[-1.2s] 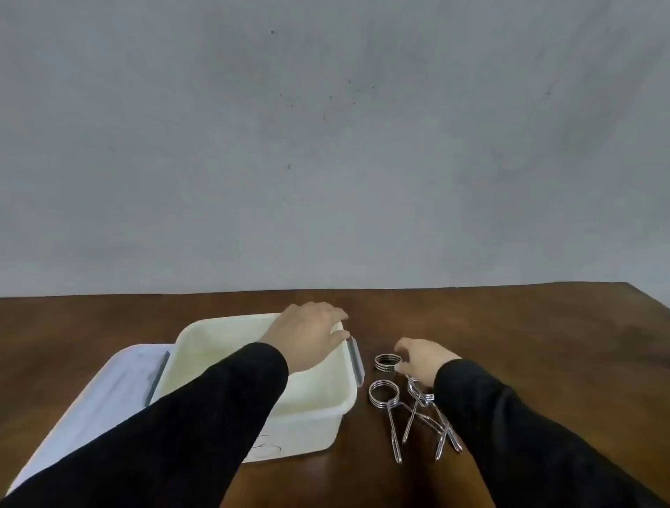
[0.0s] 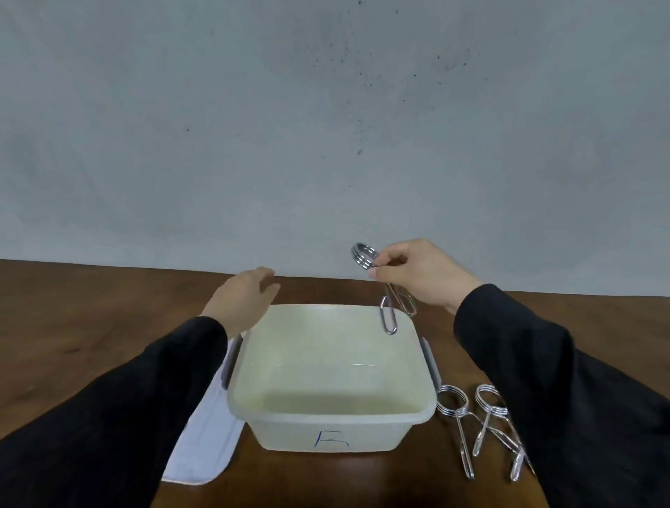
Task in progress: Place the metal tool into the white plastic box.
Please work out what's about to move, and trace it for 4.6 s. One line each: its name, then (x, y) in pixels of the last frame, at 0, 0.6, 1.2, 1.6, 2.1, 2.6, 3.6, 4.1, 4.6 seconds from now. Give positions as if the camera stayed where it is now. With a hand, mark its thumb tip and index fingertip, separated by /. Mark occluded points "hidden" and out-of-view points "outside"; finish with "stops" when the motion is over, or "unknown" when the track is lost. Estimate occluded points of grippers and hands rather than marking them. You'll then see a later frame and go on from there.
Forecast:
metal spring clamp: (381, 281) (282, 385) (288, 383) stops
metal spring clamp: hidden hidden (524, 439) (524, 439) (528, 440) (485, 337) (292, 379) stops
left hand: (275, 284)/(271, 276) (269, 303)/(281, 306) (272, 304)/(281, 309) stops
right hand: (367, 271)/(374, 277) (270, 385)/(281, 372) (470, 363)/(484, 367) (518, 407)/(539, 408) (522, 430)/(551, 427) (480, 331)/(494, 340) (268, 346)/(286, 347) (481, 376)/(494, 379) (479, 400)/(498, 402)

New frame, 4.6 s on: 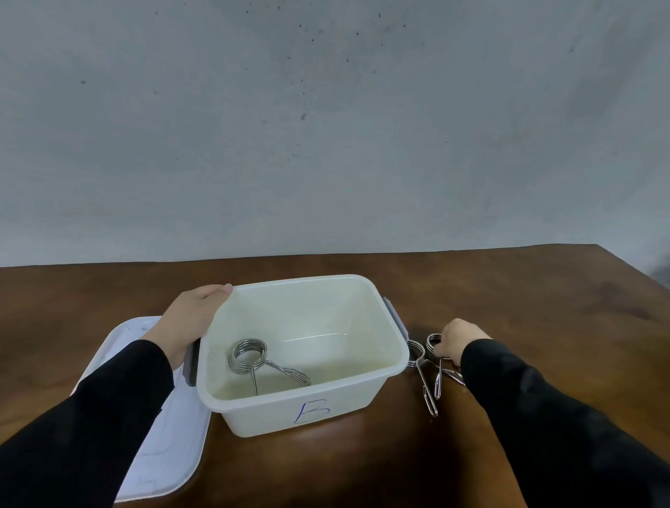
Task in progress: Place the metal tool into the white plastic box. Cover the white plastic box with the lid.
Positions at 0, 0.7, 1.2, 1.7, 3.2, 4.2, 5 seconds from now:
metal spring clamp: (443, 357) (389, 270) (323, 350) (322, 352) (322, 352) (322, 352) hidden
metal spring clamp: (423, 368) (423, 368) (423, 368) (423, 368) (327, 345) (306, 347) hidden
white plastic lid: (153, 411) (153, 411) (153, 411) (153, 411) (153, 411) (153, 411) (304, 322)
left hand: (232, 285)/(241, 294) (230, 284)/(240, 295) (228, 285)/(241, 298) (230, 285)/(240, 298) (227, 284)/(237, 297) (146, 447)/(157, 472) (227, 297)/(232, 282)
right hand: (434, 348)/(449, 347) (384, 262)/(396, 268) (319, 340)/(331, 339) (406, 289)/(415, 296) (318, 348)/(334, 338) (287, 369)/(318, 388) (391, 295)/(383, 283)

